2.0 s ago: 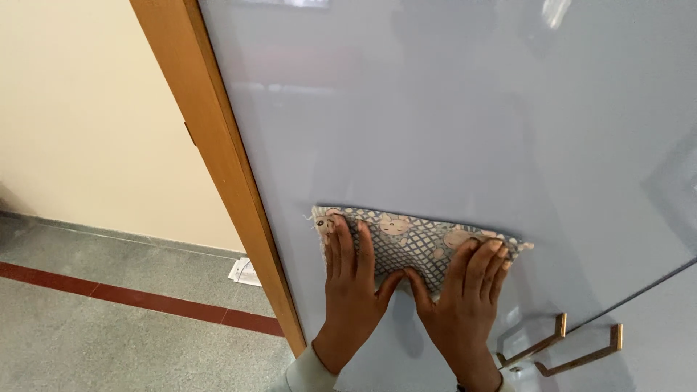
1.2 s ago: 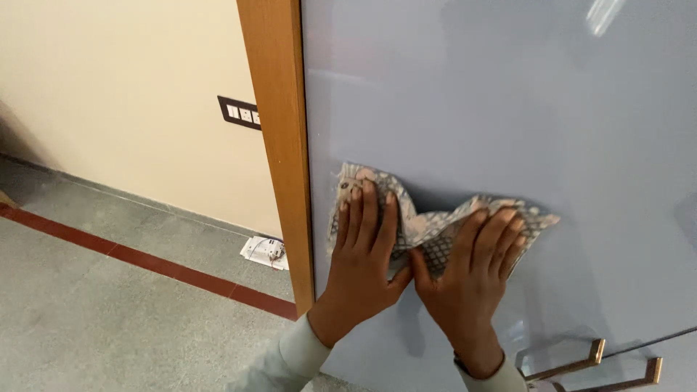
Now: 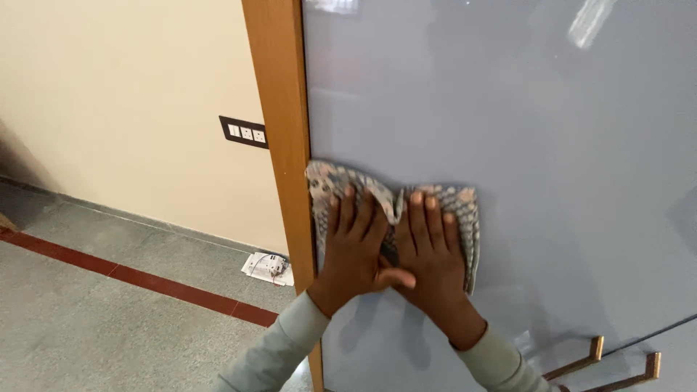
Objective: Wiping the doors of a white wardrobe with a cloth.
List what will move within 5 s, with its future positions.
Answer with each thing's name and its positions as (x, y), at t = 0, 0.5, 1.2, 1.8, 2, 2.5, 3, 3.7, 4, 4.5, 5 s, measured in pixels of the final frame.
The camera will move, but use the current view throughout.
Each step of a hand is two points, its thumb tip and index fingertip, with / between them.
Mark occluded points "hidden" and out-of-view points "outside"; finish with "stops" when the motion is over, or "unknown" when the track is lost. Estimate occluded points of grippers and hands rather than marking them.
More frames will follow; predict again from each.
patterned grey and pink cloth: (393, 220) (389, 213) (399, 218) (417, 225) (432, 240) (475, 248) (513, 226) (508, 248) (513, 249) (509, 246) (445, 236)
left hand: (416, 284)/(382, 204) (411, 278)/(377, 195) (412, 270)/(390, 205) (425, 273)/(408, 214) (436, 285)/(422, 228) (481, 291)/(471, 231) (519, 277)/(509, 210) (511, 294)/(506, 232) (516, 296)/(514, 232) (509, 296)/(506, 231) (438, 280)/(442, 217)
right hand: (381, 254)/(406, 209) (381, 230)/(401, 191) (371, 258)/(415, 203) (397, 259)/(424, 222) (408, 279)/(439, 232) (448, 281)/(481, 238) (481, 270)/(510, 229) (478, 284)/(508, 250) (486, 286)/(512, 251) (472, 286)/(504, 255) (409, 271)/(447, 236)

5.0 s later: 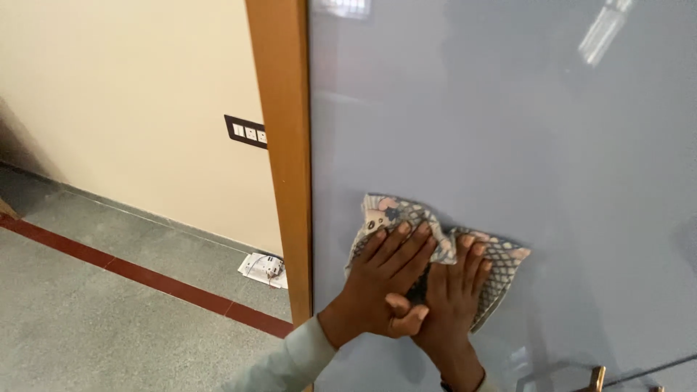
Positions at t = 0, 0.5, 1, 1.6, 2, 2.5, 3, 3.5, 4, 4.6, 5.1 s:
patterned grey and pink cloth: (436, 257) (360, 233) (339, 228) (370, 235) (417, 235) (513, 251) (548, 272) (551, 268) (618, 268) (644, 273) (653, 268)
left hand: (426, 302)/(433, 238) (346, 279)/(351, 217) (332, 271)/(331, 212) (374, 281)/(366, 220) (423, 282)/(412, 217) (516, 308)/(504, 237) (554, 326)/(543, 257) (556, 325)/(544, 261) (623, 333)/(611, 258) (652, 339)/(636, 260) (672, 332)/(640, 249)
right hand: (398, 290)/(439, 257) (319, 270)/(366, 229) (303, 266)/(348, 220) (342, 273)/(378, 231) (393, 270)/(423, 230) (487, 287)/(514, 254) (540, 303)/(561, 262) (541, 302)/(559, 263) (603, 305)/(614, 278) (634, 318)/(639, 268) (638, 305)/(655, 251)

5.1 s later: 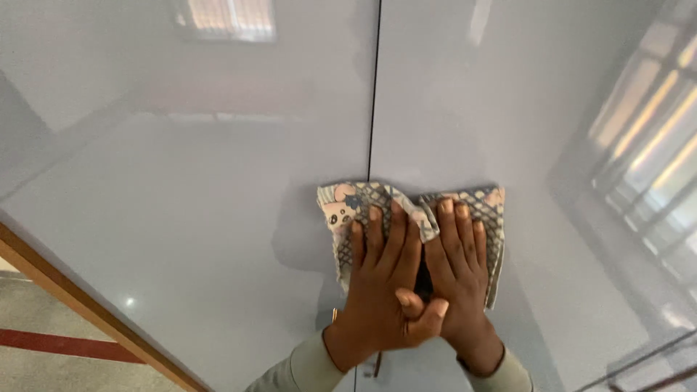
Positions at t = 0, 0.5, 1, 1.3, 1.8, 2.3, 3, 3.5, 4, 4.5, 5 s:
patterned grey and pink cloth: (419, 240) (440, 235) (414, 258) (407, 239) (369, 253) (308, 242) (211, 260) (134, 266) (234, 234) (312, 254) (370, 222)
left hand: (440, 296)/(410, 223) (451, 301)/(438, 220) (418, 307)/(410, 236) (413, 300)/(402, 228) (369, 303)/(357, 239) (312, 302)/(300, 230) (227, 331)/(205, 242) (126, 339)/(132, 237) (236, 304)/(229, 219) (314, 311)/(304, 235) (377, 296)/(363, 212)
right hand: (402, 281)/(426, 221) (420, 287)/(445, 241) (394, 293)/(422, 249) (383, 285)/(415, 251) (334, 298)/(371, 256) (274, 296)/(320, 248) (181, 311)/(209, 250) (113, 310)/(137, 249) (221, 271)/(241, 225) (310, 272)/(328, 246) (361, 249)/(388, 235)

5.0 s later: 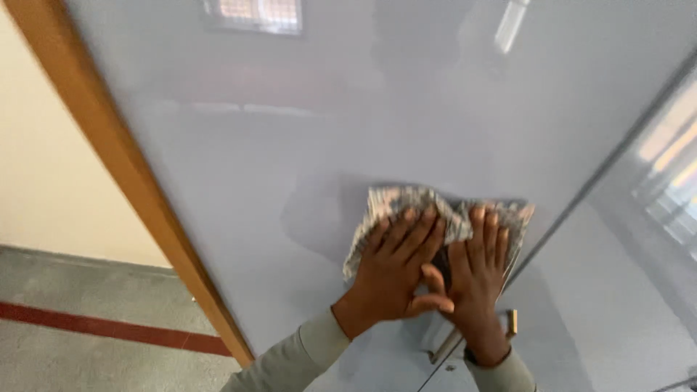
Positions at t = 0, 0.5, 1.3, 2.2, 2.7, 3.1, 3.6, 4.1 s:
patterned grey and pink cloth: (441, 234) (455, 221) (494, 237) (548, 227) (556, 245) (563, 264) (583, 272) (532, 269)
left hand: (452, 306)/(436, 223) (478, 301)/(450, 212) (505, 300)/(476, 224) (589, 298)/(546, 218) (602, 313)/(557, 238) (605, 340)/(565, 264) (629, 342)/(596, 270) (549, 319)/(524, 264)
right hand: (430, 260)/(453, 247) (449, 253)/(461, 228) (493, 250)/(514, 238) (549, 255)/(566, 232) (549, 273)/(559, 249) (553, 291)/(566, 268) (559, 286)/(590, 261) (516, 295)/(557, 267)

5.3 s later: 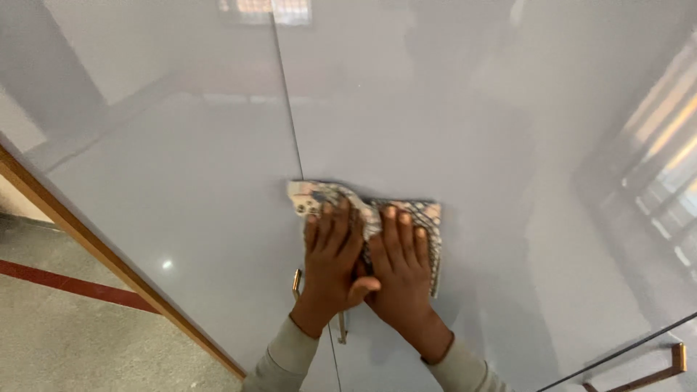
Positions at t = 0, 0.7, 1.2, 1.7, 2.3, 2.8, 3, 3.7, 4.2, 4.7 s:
patterned grey and pink cloth: (368, 226) (427, 278) (569, 259) outside outside (677, 298) outside outside outside outside
left hand: (380, 285)/(361, 220) (454, 327)/(421, 279) (635, 334)/(568, 257) outside outside/(680, 266) outside/(676, 289) outside/(679, 257) outside outside outside
right hand: (364, 262)/(376, 235) (433, 304)/(441, 276) (580, 290)/(585, 266) outside (695, 292)/outside (653, 310)/(693, 283) outside outside outside outside

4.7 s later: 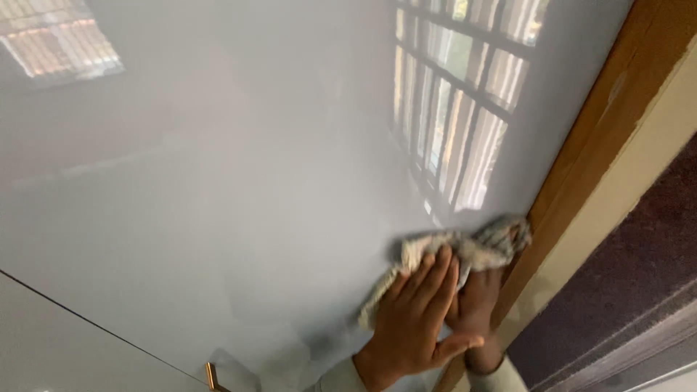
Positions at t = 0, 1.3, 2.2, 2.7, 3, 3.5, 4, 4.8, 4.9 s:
patterned grey and pink cloth: (449, 259) (357, 262) (312, 283) (293, 310) (275, 300) (253, 312) (224, 313) (285, 274) (306, 281)
left hand: (475, 339)/(447, 263) (379, 324)/(340, 262) (326, 354)/(298, 287) (316, 368)/(284, 318) (295, 354)/(260, 297) (270, 372)/(245, 312) (241, 374)/(214, 311) (301, 339)/(269, 273) (324, 340)/(294, 282)
right hand: (446, 274)/(453, 247) (360, 285)/(375, 247) (321, 314)/(331, 300) (308, 341)/(303, 310) (287, 329)/(293, 310) (269, 349)/(272, 326) (246, 352)/(248, 328) (298, 301)/(305, 267) (318, 306)/(320, 277)

